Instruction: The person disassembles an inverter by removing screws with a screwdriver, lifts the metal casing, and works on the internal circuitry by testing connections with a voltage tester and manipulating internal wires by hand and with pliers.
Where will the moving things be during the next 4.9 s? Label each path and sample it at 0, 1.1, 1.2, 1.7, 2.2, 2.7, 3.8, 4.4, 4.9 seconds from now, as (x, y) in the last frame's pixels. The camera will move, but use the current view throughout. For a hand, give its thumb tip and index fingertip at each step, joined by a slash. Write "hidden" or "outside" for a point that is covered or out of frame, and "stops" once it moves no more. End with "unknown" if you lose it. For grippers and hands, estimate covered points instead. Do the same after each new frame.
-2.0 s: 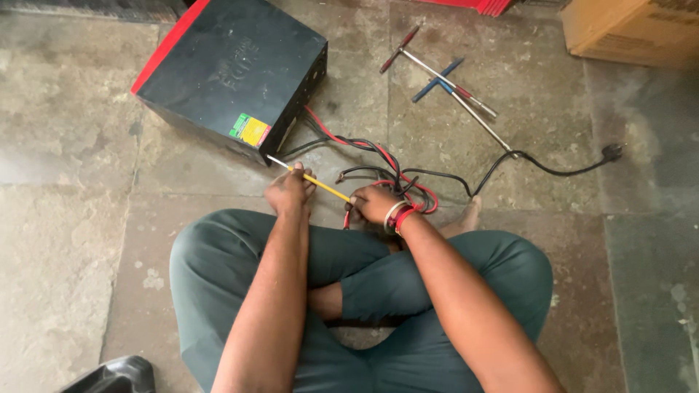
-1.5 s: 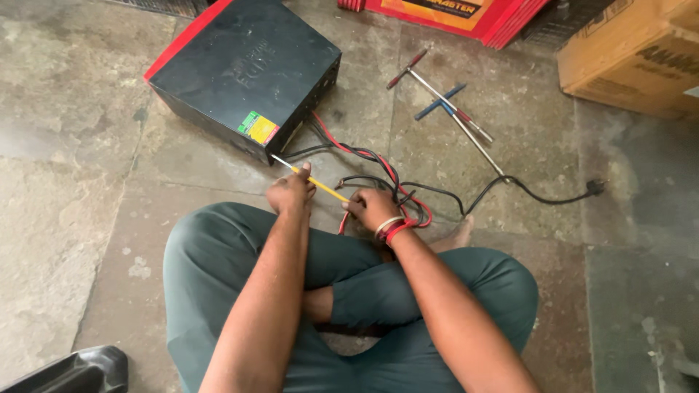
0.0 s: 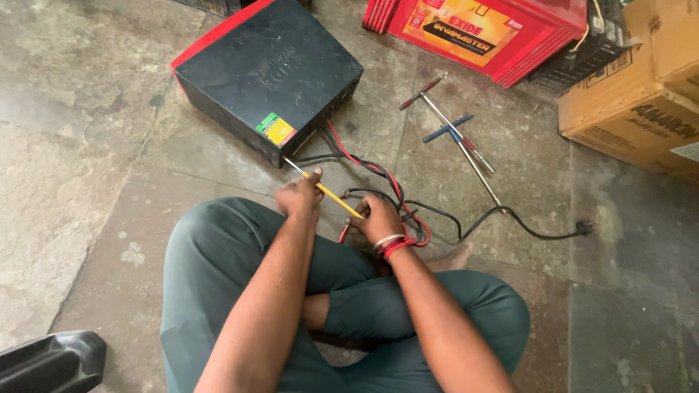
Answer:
yellow screwdriver with green handle: (340, 202) (418, 132) (409, 134) (406, 139) (411, 131) (410, 131) (413, 125) stops
left hand: (315, 170)/(313, 178) (346, 130)/(357, 132) (365, 124)/(373, 127) (383, 102)/(383, 108) (386, 95)/(386, 100) (385, 97)/(384, 101) (399, 103)/(399, 114) (402, 106)/(402, 117) (405, 104)/(406, 117)
right hand: (347, 221)/(361, 215) (424, 155)/(423, 152) (415, 157)/(416, 148) (413, 159)/(414, 147) (435, 169)/(436, 168) (434, 169)/(435, 167) (436, 149)/(443, 164) (432, 151)/(443, 154) (435, 157)/(451, 147)

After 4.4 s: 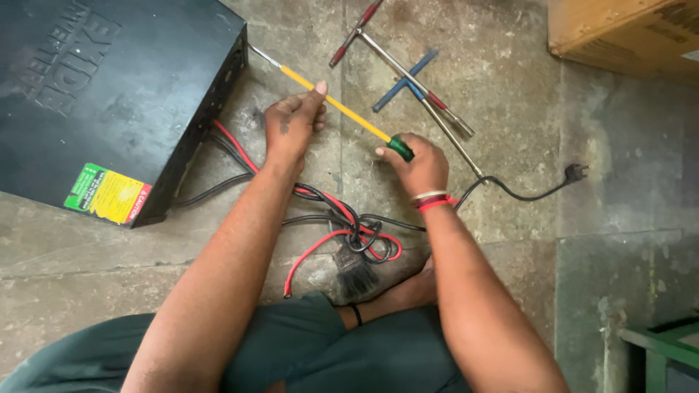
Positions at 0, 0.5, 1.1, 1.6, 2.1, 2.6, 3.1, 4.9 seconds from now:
yellow screwdriver with green handle: (343, 110) (346, 110) (359, 102) (349, 103) (345, 105) (343, 115) (337, 121) (354, 113)
left hand: (321, 88)/(324, 101) (326, 85)/(330, 101) (338, 85)/(344, 102) (330, 83)/(347, 90) (329, 83)/(341, 81) (317, 86)/(330, 89) (238, 44)/(240, 58) outside
right hand: (379, 151)/(395, 148) (384, 158)/(406, 140) (412, 142)/(422, 133) (402, 146)/(412, 134) (379, 135)/(387, 130) (374, 139)/(380, 139) (355, 132)/(361, 134) (351, 134)/(360, 129)

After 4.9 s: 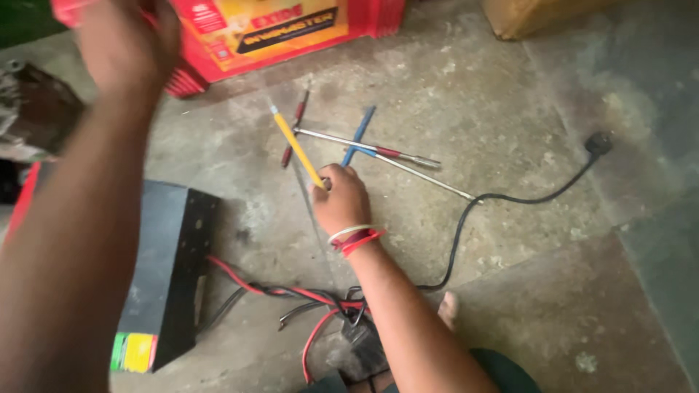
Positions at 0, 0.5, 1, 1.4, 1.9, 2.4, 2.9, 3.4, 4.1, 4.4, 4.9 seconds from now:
yellow screwdriver with green handle: (308, 166) (302, 162) (249, 225) (224, 260) (224, 257) (296, 295) (298, 289) (298, 285) (302, 285) (311, 285) (303, 292)
black metal inverter casing: (158, 267) (98, 280) (136, 287) (140, 251) (160, 200) (121, 213) stops
inverter body with red front panel: (24, 202) outside (57, 246) (92, 185) (160, 129) (122, 160) stops
left hand: (190, 41)/(178, 42) (249, 224)/(231, 226) (36, 316)/(7, 342) (75, 234)/(21, 252) (110, 157)/(90, 140) (252, 290)/(261, 278) (264, 267)/(254, 258) (261, 268)/(250, 260) (262, 270)/(252, 260) (263, 270)/(252, 260) (270, 265)/(274, 269)
right hand: (313, 184)/(320, 175) (309, 182)/(321, 178) (249, 247)/(260, 247) (234, 282)/(258, 283) (224, 280)/(220, 279) (312, 312)/(317, 306) (304, 304)/(318, 314) (306, 302)/(315, 298) (313, 301)/(320, 296) (343, 312)/(346, 304) (347, 328)/(344, 311)

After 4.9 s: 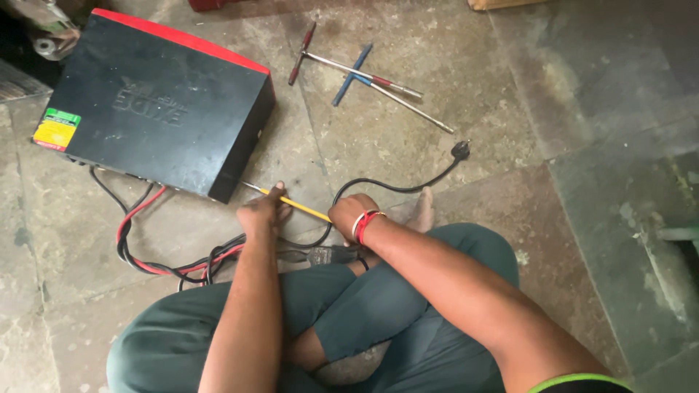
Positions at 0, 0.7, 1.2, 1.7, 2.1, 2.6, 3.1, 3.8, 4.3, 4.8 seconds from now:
yellow screwdriver with green handle: (308, 211) (311, 210) (315, 215) (321, 186) (331, 145) (327, 146) (323, 144) (327, 139) stops
left hand: (278, 187)/(279, 193) (271, 186)/(272, 185) (265, 188)/(266, 184) (245, 170)/(251, 171) (271, 144)/(284, 140) (283, 131)/(290, 133) (287, 128)/(294, 134) (296, 125)/(303, 134) (305, 125)/(311, 135) (304, 124)/(310, 134)
right hand: (349, 238)/(346, 226) (322, 223)/(326, 225) (321, 215)/(328, 219) (336, 196)/(340, 187) (345, 159)/(349, 156) (343, 157)/(344, 154) (341, 155)/(343, 151) (342, 153)/(344, 147) (353, 147)/(367, 169) (354, 146)/(362, 159)

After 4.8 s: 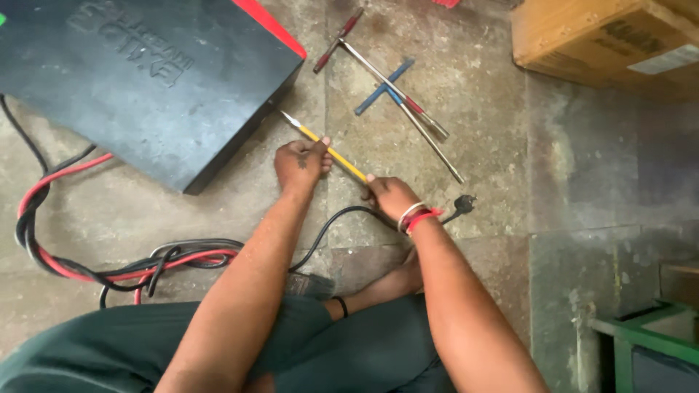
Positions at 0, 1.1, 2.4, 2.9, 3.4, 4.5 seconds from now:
yellow screwdriver with green handle: (344, 163) (331, 158) (408, 117) (356, 128) (370, 138) (476, 239)
tangled red and black cables with plug: (147, 265) (147, 265) (147, 265) (147, 265) (147, 265) (37, 280)
left hand: (326, 138)/(326, 150) (305, 125)/(318, 132) (320, 92)/(319, 101) outside outside (198, 253)/(205, 245)
right hand: (368, 178)/(370, 191) (345, 174)/(352, 182) (369, 145)/(383, 148) (334, 165)/(348, 162) (352, 167)/(363, 168) (451, 237)/(450, 232)

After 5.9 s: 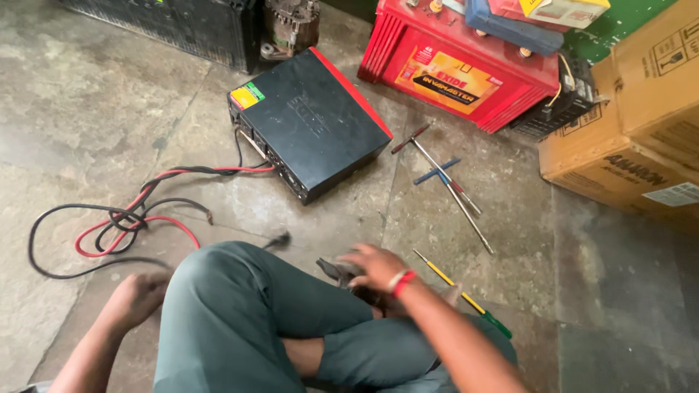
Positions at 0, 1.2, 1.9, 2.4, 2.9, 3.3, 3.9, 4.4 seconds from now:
black metal inverter casing: (310, 122) (313, 132) (341, 169) (338, 167) (332, 173) (328, 171) (314, 178) (296, 186)
inverter body with red front panel: (353, 92) (341, 90) (389, 148) (389, 152) (385, 157) (386, 156) (385, 168) (385, 168)
black paintbrush: (347, 277) (409, 254) stops
left hand: (175, 292)/(179, 283) (304, 153)/(265, 149) (306, 190)/(289, 184) (298, 183)/(295, 188) (291, 172)/(286, 182) (294, 173)/(283, 182) (290, 176)/(267, 185) (283, 182)/(272, 196)
right hand: (357, 284)/(346, 258) (360, 120)/(375, 123) (398, 196)/(406, 198) (398, 216)/(419, 205) (400, 217)/(419, 208) (386, 231)/(385, 231) (348, 232)/(344, 238) (335, 244)/(324, 250)

